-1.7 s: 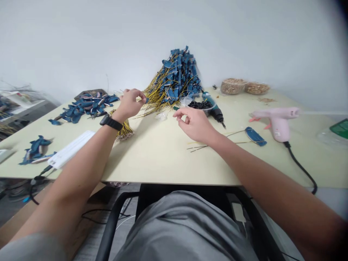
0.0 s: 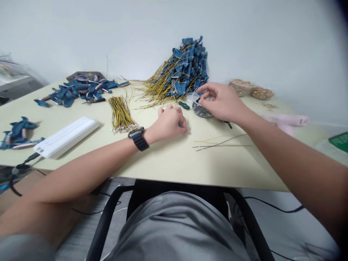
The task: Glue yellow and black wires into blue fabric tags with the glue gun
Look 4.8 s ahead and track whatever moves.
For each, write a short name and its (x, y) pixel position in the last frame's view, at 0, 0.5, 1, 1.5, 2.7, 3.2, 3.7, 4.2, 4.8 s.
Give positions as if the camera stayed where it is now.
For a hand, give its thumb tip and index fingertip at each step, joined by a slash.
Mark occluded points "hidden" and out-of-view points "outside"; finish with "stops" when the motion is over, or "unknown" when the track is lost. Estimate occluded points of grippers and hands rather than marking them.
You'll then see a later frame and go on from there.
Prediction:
yellow and black wire pair: hidden hidden hidden hidden (102, 55) (123, 86) (140, 113) (155, 137) (152, 135)
left hand: (185, 132)/(182, 132) (155, 102)/(153, 106) (134, 124)/(133, 124) (137, 122)/(134, 120) (72, 3)/(76, 9) unknown
right hand: (201, 102)/(193, 94) (194, 120)/(188, 117) (195, 119)/(191, 117) (196, 117)/(192, 116) (195, 121)/(191, 120) (195, 122)/(189, 120) (195, 121)/(190, 119) (187, 122)/(187, 125) (187, 124)/(188, 125)

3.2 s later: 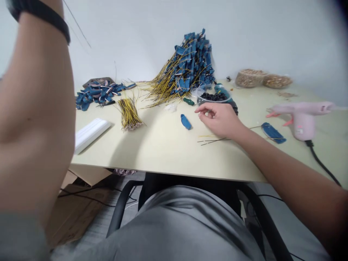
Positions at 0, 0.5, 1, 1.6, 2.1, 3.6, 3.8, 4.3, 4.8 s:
blue fabric tag: (186, 122) (186, 122) (186, 122) (186, 122) (193, 125) stops
yellow and black wire pair: (129, 87) (146, 111) (161, 132) (158, 131) (184, 119) stops
right hand: (200, 117)/(194, 115) (200, 116)/(195, 114) (191, 116)/(192, 120) (191, 119)/(193, 120) (193, 118)/(193, 121) (192, 118)/(194, 121) (195, 119)/(194, 121) stops

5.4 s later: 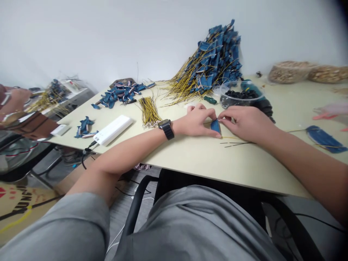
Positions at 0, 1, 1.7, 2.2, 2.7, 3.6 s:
yellow and black wire pair: (208, 123) (203, 122) (202, 121) (202, 121) (202, 121) (182, 125)
left hand: (228, 139)/(212, 124) (228, 139)/(213, 121) (228, 139)/(213, 121) (228, 139)/(213, 123) (225, 139)/(211, 125) (203, 100)/(208, 98)

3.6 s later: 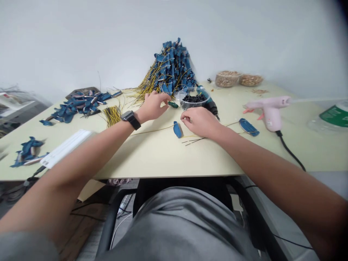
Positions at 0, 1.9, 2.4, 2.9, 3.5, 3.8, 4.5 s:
yellow and black wire pair: (154, 130) (154, 130) (154, 130) (154, 130) (154, 130) (169, 125) (168, 125)

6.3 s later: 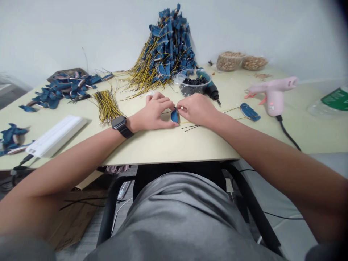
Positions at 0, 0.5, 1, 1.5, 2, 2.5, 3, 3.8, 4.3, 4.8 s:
blue fabric tag: (175, 116) (175, 116) (175, 116) (174, 116) (174, 115) (174, 102) (175, 98) (174, 99) (174, 102) (173, 105)
yellow and black wire pair: (166, 112) (166, 113) (166, 112) (165, 113) (165, 112) (165, 103) (164, 100) (163, 103) (163, 106) (153, 124)
left hand: (182, 128)/(173, 115) (182, 128)/(173, 116) (181, 128)/(176, 111) (179, 128)/(175, 111) (179, 128)/(175, 110) (178, 114)/(171, 94) (173, 97)/(166, 104) (171, 100)/(164, 107) (175, 102)/(165, 107) (173, 100)/(167, 106)
right hand: (180, 109)/(179, 113) (181, 109)/(178, 113) (180, 109)/(177, 111) (180, 109)/(176, 112) (181, 108)/(176, 108) (173, 106)/(170, 94) (179, 101)/(170, 92) (178, 103)/(166, 99) (168, 103)/(168, 98) (171, 108)/(172, 101)

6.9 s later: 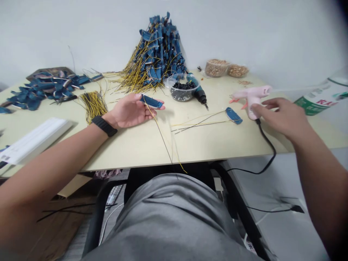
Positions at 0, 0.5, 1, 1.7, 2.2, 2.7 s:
blue fabric tag: (152, 102) (150, 100) (154, 103) (157, 108) stops
yellow and black wire pair: (164, 141) (154, 142) (154, 141) (159, 144) stops
pink glue gun: (253, 99) (248, 61) (185, 84) (182, 90) (182, 92) (181, 94)
left hand: (143, 92)/(159, 104) (138, 84)/(159, 105) (143, 88)/(158, 107) (148, 92)/(164, 107) stops
right hand: (254, 108)/(263, 109) (225, 77)/(219, 76) (163, 100)/(171, 95) (168, 106)/(173, 102) (169, 108)/(177, 106) (167, 111)/(174, 105)

